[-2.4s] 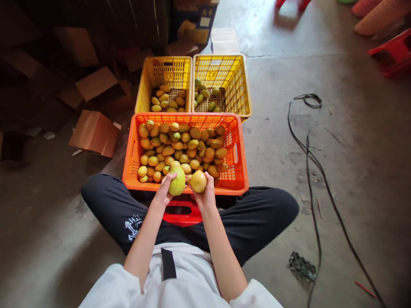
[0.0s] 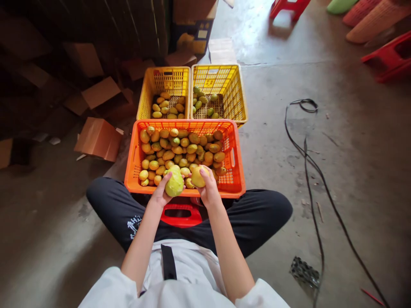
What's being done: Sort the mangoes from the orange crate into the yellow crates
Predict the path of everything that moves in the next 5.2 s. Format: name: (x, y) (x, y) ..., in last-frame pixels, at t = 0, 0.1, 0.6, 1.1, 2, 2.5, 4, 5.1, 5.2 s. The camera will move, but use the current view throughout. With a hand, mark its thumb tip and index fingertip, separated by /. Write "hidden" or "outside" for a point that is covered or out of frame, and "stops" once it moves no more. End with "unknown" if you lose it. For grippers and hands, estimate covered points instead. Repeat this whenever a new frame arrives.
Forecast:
large green mango: (174, 182) (173, 182) (174, 170) (171, 173) (180, 177) hidden (167, 183) (171, 184) (172, 184)
left hand: (173, 169)/(178, 172) (173, 169)/(174, 170) (168, 155)/(171, 157) (173, 164)/(169, 166) (181, 168)/(178, 169) unknown
right hand: (199, 168)/(201, 166) (198, 166)/(202, 164) (202, 158)/(204, 161) (200, 166)/(201, 167) (201, 169)/(196, 168) (196, 171)/(198, 169) (205, 170)/(201, 174) (200, 172)/(192, 177) (199, 172)/(192, 176)

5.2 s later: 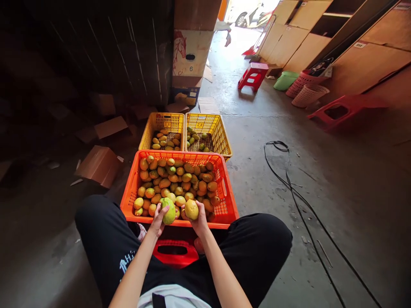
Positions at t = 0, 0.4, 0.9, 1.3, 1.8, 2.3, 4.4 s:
left hand: (171, 205)/(165, 202) (168, 201)/(165, 203) (167, 202)/(167, 203) (159, 199)/(167, 199) (166, 200)/(165, 201) (162, 199)/(167, 202) (169, 202)/(168, 205)
right hand: (194, 199)/(188, 204) (189, 199)/(189, 200) (186, 202)/(189, 201) (193, 199)/(191, 200) stops

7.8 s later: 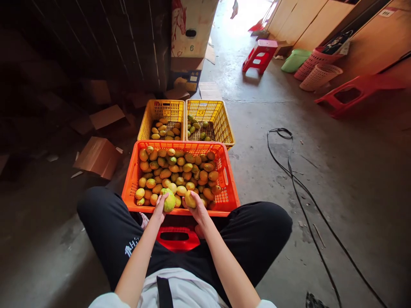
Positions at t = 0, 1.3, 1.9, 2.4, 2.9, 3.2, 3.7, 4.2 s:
left hand: (168, 192)/(166, 192) (169, 192)/(167, 193) (162, 192)/(168, 191) (159, 188)/(168, 191) (170, 191)/(169, 193) (168, 191)/(170, 192) (164, 191)/(171, 193) (170, 191)/(169, 194)

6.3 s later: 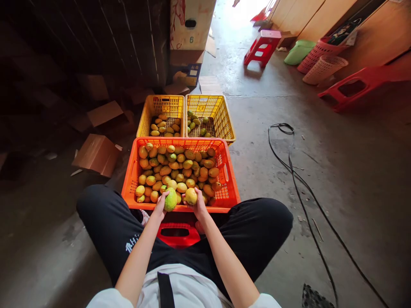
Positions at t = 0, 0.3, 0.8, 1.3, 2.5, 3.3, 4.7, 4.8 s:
right hand: (193, 186)/(188, 191) (194, 186)/(188, 190) (185, 190)/(186, 190) (190, 187)/(190, 190) (190, 187)/(190, 189) (186, 190)/(187, 189) stops

